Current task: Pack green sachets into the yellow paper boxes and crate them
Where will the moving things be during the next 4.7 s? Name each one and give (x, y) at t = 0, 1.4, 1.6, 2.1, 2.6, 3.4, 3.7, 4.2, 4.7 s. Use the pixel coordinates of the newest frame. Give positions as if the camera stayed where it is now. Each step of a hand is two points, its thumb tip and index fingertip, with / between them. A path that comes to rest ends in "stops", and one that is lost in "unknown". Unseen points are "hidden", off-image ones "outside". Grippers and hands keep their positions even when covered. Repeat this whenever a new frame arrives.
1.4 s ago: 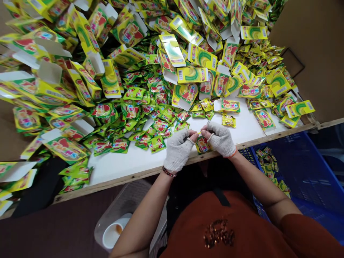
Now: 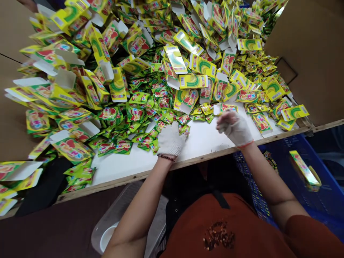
yellow paper box: (187, 100) (187, 100) (187, 100) (187, 100) (208, 118) (207, 134) (205, 133) (206, 135) (208, 136)
bunch of green and yellow sachets: (184, 131) (200, 124) (201, 129) (207, 127) (228, 121) (222, 125) (217, 127) (212, 130) (214, 134)
left hand: (186, 132)/(180, 129) (192, 129)/(189, 131) (197, 129)/(193, 129) (197, 117)/(195, 119) (199, 115)/(197, 115) (209, 139)/(203, 130) (207, 138)/(202, 129) (207, 134)/(203, 130) (209, 140)/(205, 132)
right hand: (229, 111)/(219, 119) (207, 122)/(208, 124) (205, 129)/(209, 131) (207, 126)/(210, 123) (228, 115)/(229, 115) (221, 119)/(221, 119) (215, 123)/(215, 122) (211, 128)/(209, 129) (214, 133)/(219, 136)

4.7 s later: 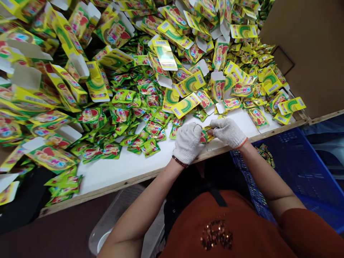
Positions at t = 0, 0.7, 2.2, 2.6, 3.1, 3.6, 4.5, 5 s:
yellow paper box: (203, 135) (203, 135) (195, 146) (197, 147) (310, 174) hidden hidden hidden
green sachet: hidden hidden (174, 132) (174, 132) (178, 132) (188, 138) (199, 141) (212, 125)
yellow sachet: hidden (222, 123) (222, 123) (222, 123) (222, 123) (211, 130) (202, 135) (215, 123)
left hand: (204, 138)/(199, 130) (202, 135)/(202, 127) (189, 137)/(190, 139) (191, 148)/(194, 143) (178, 133)/(173, 128) (185, 134)/(185, 136) (201, 137)/(198, 140) (186, 113)/(188, 111)
right hand: (208, 131)/(214, 135) (196, 145)/(197, 145) (194, 135)/(193, 137) (201, 146)/(192, 143) (225, 114)/(228, 117) (208, 130)/(209, 127) (200, 137)/(200, 127) (210, 124)/(211, 121)

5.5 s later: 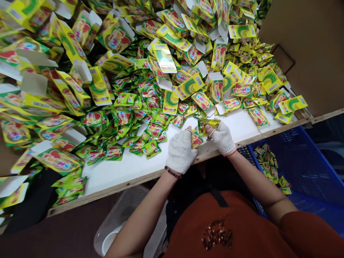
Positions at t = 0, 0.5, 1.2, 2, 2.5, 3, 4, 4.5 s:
yellow paper box: (195, 139) (195, 141) (197, 141) (196, 141) (195, 144) (195, 146) (298, 175) hidden
green sachet: (206, 128) (204, 133) (203, 135) hidden hidden hidden hidden hidden
yellow sachet: (210, 126) (205, 131) (203, 133) hidden hidden hidden hidden hidden
bunch of green and yellow sachets: hidden hidden hidden hidden hidden hidden (198, 120) (195, 127)
left hand: (194, 145)/(190, 127) (193, 146)/(190, 133) (194, 147)/(190, 131) (194, 138)/(190, 132) (189, 139)/(188, 139) (188, 137)/(189, 138) (196, 121)/(197, 118) (190, 128)/(191, 121)
right hand: (203, 125)/(205, 123) (202, 135)/(203, 135) (202, 135)/(206, 139) (199, 136)/(197, 137) (195, 136)/(195, 134) (192, 135)/(192, 136) (199, 125)/(199, 123) (200, 127)/(199, 122)

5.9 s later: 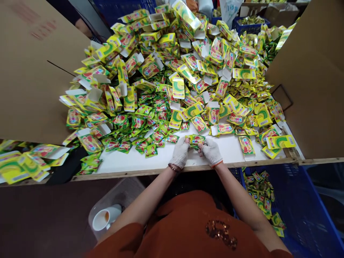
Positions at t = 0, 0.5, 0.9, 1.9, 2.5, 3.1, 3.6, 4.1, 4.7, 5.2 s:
yellow paper box: (199, 124) (199, 124) (200, 123) (184, 143) (187, 144) (183, 148) (183, 155) (183, 156) (188, 154) hidden
bunch of green and yellow sachets: (195, 141) (194, 142) (217, 134) (194, 140) (189, 141) hidden hidden hidden hidden hidden
green sachet: hidden hidden hidden hidden hidden hidden hidden (192, 138) (192, 138) (201, 143)
left hand: (191, 137)/(191, 140) (194, 141)/(194, 141) (199, 130)/(207, 124) (183, 146)/(186, 137) (185, 148)/(188, 137) (183, 147)/(182, 137) (181, 149)/(181, 142) (179, 146)/(180, 149) (178, 148)/(184, 144) (199, 144)/(202, 137)
right hand: (197, 143)/(199, 146) (195, 143)/(199, 144) (213, 133)/(217, 135) (191, 139)/(195, 141) (192, 144)/(191, 146) (191, 140)/(189, 137) (187, 147)/(187, 143) (185, 146)/(185, 149) (194, 146)/(194, 146) (225, 136)/(226, 137)

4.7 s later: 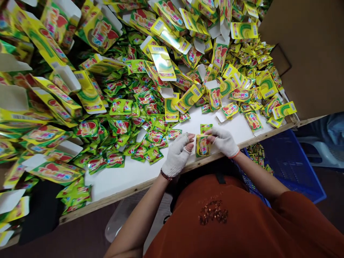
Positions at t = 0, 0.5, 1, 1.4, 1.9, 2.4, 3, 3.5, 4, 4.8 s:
yellow paper box: (189, 98) (189, 98) (189, 98) (189, 98) (189, 98) (197, 99) (195, 147) (194, 144) (200, 143) (201, 145)
green sachet: (206, 128) (209, 130) (206, 131) (198, 130) (204, 130) (217, 126) (221, 124) (205, 138) (208, 138) hidden
yellow sachet: hidden (226, 117) (220, 120) (218, 124) (208, 131) (218, 126) (222, 124) (206, 137) (209, 138) hidden
left hand: (192, 143)/(195, 136) (207, 131)/(207, 123) (205, 131)/(205, 133) (197, 129)/(196, 130) (206, 130)/(202, 131) (193, 105)/(194, 97) (201, 151)/(195, 138) (196, 147)/(192, 138) (201, 145)/(199, 134) (199, 143)/(192, 133)
right hand: (208, 135)/(205, 135) (231, 116)/(230, 116) (221, 121)/(226, 121) (219, 122)/(219, 123) (208, 127)/(209, 122) (217, 123)/(218, 123) (220, 120)/(222, 123) (204, 134)/(206, 136) (210, 138)/(209, 138) (209, 133)/(207, 131)

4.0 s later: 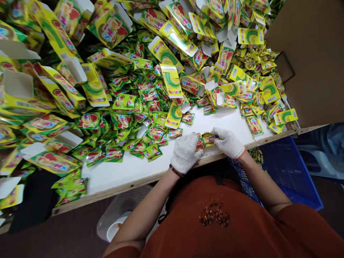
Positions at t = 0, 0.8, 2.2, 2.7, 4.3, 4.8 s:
yellow paper box: (199, 143) (201, 145) (197, 150) (307, 157) hidden hidden
left hand: (200, 146)/(200, 135) (198, 144)/(192, 133) (193, 152)/(195, 148) (162, 125)/(157, 117) (209, 135)/(210, 130) (208, 130)/(211, 127)
right hand: (210, 139)/(209, 140) (209, 135)/(207, 132) (199, 148)/(197, 150) (202, 121)/(201, 126) (260, 74)/(270, 60) (248, 72)/(256, 57)

